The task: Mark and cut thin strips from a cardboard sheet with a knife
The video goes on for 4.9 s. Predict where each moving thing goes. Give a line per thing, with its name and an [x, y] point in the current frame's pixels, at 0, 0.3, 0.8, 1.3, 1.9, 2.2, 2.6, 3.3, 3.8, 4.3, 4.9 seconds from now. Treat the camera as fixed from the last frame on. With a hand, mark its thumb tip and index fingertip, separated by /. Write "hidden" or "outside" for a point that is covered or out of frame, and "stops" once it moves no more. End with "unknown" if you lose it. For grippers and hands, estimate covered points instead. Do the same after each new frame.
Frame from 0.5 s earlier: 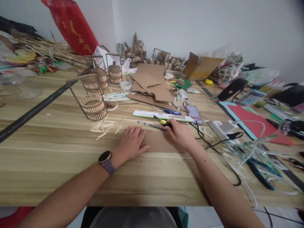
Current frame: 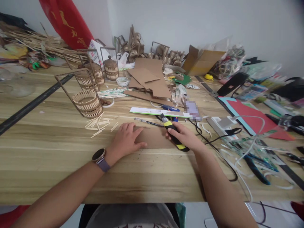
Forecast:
black and yellow utility knife: [175, 135] [177, 136] [183, 129] [180, 129] [176, 128] [175, 132] [176, 133] [172, 138] [171, 140] [158, 145] [156, 147]
left hand: [146, 144]/[142, 129] [144, 140]/[139, 129] [146, 150]/[142, 132] [145, 150]/[143, 133] [146, 152]/[143, 133] [144, 154]/[142, 134] [143, 154]/[142, 134] [141, 154]/[141, 134] [138, 152]/[140, 133] [140, 144]/[141, 132] [140, 141]/[141, 132]
right hand: [166, 128]/[167, 130] [172, 125]/[165, 127] [178, 116]/[175, 121] [177, 119]/[173, 119] [172, 125]/[171, 121] [172, 126]/[169, 121] [172, 128]/[168, 122] [167, 135]/[165, 128] [162, 135]/[167, 143] [155, 148]/[152, 144] [155, 148]/[153, 145]

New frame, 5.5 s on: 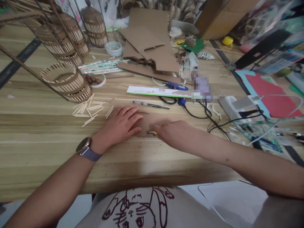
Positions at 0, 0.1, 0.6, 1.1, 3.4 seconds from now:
black and yellow utility knife: [157, 134] [156, 133] [151, 133] [151, 133] hidden
left hand: [141, 128]/[141, 117] [141, 128]/[141, 117] [140, 127]/[141, 117] [146, 121]/[149, 112] [147, 122]/[152, 113]
right hand: [161, 133]/[156, 132] [162, 133]/[155, 133] [158, 134]/[156, 140] [166, 131]/[154, 131] unknown

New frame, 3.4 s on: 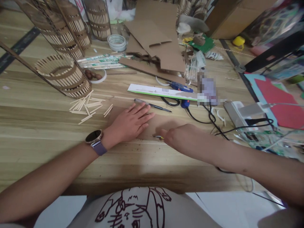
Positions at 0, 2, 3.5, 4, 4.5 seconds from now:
black and yellow utility knife: hidden [175, 141] [186, 143] hidden hidden

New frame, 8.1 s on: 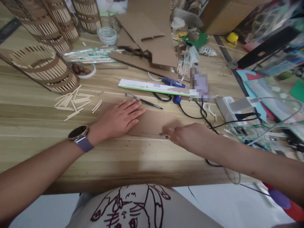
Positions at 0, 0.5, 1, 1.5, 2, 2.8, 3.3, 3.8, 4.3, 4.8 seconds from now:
black and yellow utility knife: [168, 137] [174, 137] [179, 138] [181, 139] [183, 139] [189, 136] [153, 130] [151, 131] [151, 132] [148, 132]
right hand: [180, 134]/[170, 134] [181, 134]/[175, 135] [184, 137]/[178, 134] [181, 139]/[182, 138] [180, 139]/[178, 137] [187, 137]/[185, 138] [148, 134]/[146, 129] [147, 134]/[147, 130] [149, 133]/[148, 130] [150, 131]/[148, 131]

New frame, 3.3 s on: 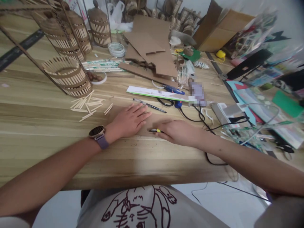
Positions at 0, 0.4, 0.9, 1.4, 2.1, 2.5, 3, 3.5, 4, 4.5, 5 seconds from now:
black and yellow utility knife: [159, 131] [157, 132] [157, 133] [154, 134] [175, 138] [184, 139] [186, 141] [193, 134] [146, 133] stops
left hand: [145, 122]/[150, 113] [145, 122]/[150, 113] [145, 122]/[150, 113] [145, 122]/[150, 114] [145, 121]/[149, 113] [144, 122]/[149, 113] [144, 122]/[148, 113] [145, 121]/[148, 112] [138, 118]/[141, 109] stops
right hand: [155, 134]/[152, 131] [154, 134]/[153, 132] [155, 134]/[154, 132] [156, 132]/[154, 132] [181, 135]/[179, 136] [185, 138]/[182, 138] [186, 140]/[183, 138] [189, 135]/[188, 134] [144, 134]/[147, 132] [143, 132]/[142, 130] [144, 132]/[141, 129]

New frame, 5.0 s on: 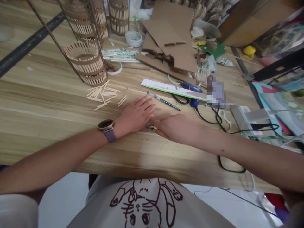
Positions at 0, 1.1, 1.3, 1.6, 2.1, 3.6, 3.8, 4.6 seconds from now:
black and yellow utility knife: [155, 128] [154, 129] [155, 130] [158, 130] [164, 131] [157, 128] [157, 129] [164, 130]
right hand: [156, 128]/[153, 124] [171, 125]/[164, 135] [171, 124]/[164, 134] [172, 125]/[165, 133] [174, 127]/[167, 131] [158, 128]/[158, 128] [159, 129]/[158, 127] [170, 128]/[165, 131]

